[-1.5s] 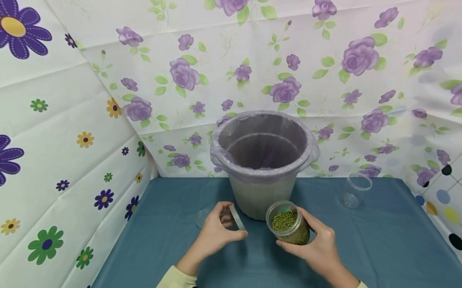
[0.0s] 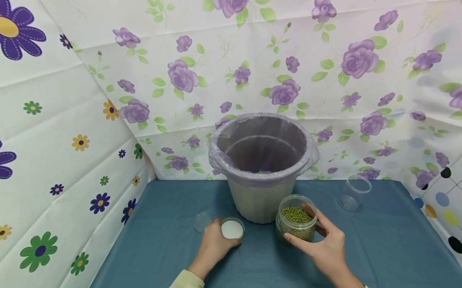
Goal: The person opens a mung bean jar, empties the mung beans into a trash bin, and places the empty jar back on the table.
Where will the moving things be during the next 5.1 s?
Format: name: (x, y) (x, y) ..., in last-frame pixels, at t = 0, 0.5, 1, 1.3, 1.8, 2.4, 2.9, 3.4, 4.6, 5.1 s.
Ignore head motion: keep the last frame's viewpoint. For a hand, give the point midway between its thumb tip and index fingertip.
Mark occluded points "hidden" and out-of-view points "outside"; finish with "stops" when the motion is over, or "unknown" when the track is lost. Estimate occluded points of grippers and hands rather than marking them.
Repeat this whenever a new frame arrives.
clear plastic mung bean jar: (297, 219) (307, 215) (328, 200) (342, 185) (343, 168) (352, 151) (352, 141) (345, 133) (336, 117) (332, 116)
left hand: (229, 227) (228, 230) (222, 209) (212, 180) (207, 142) (217, 141) (215, 147) stops
right hand: (292, 215) (300, 211) (319, 198) (332, 185) (334, 170) (342, 156) (342, 144) (334, 143) (327, 124) (326, 122)

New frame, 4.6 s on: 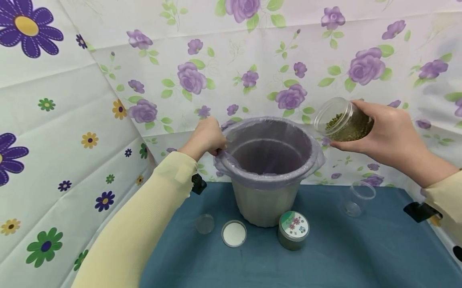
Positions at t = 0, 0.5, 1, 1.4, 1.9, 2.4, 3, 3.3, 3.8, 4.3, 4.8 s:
clear plastic mung bean jar: (344, 122) (339, 121) (332, 118) (329, 119) (324, 122) (322, 122) (319, 123) stops
right hand: (335, 128) (334, 126) (327, 123) (324, 125) (320, 127) (318, 127) stops

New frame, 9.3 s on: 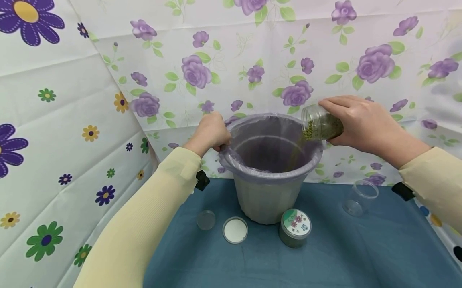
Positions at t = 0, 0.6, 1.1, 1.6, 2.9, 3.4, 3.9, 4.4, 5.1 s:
clear plastic mung bean jar: (322, 122) (321, 121) (318, 122) (316, 121) (313, 122) stops
right hand: (320, 126) (319, 123) (317, 123) (314, 124) (311, 125) stops

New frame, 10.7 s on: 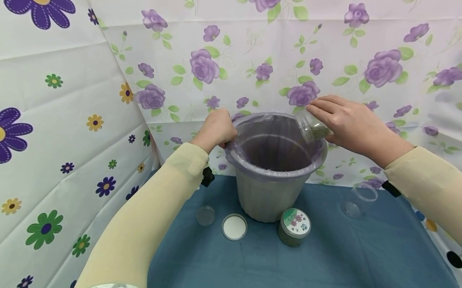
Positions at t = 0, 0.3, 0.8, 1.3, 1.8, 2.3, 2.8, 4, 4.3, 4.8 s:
clear plastic mung bean jar: (314, 124) (313, 124) (311, 126) (309, 127) (311, 127) (309, 123) (305, 126) (303, 124) (306, 126) (313, 116)
right hand: (312, 124) (311, 124) (310, 121) (307, 126) (308, 126) (306, 122) (305, 122) (301, 120) (302, 127) (309, 116)

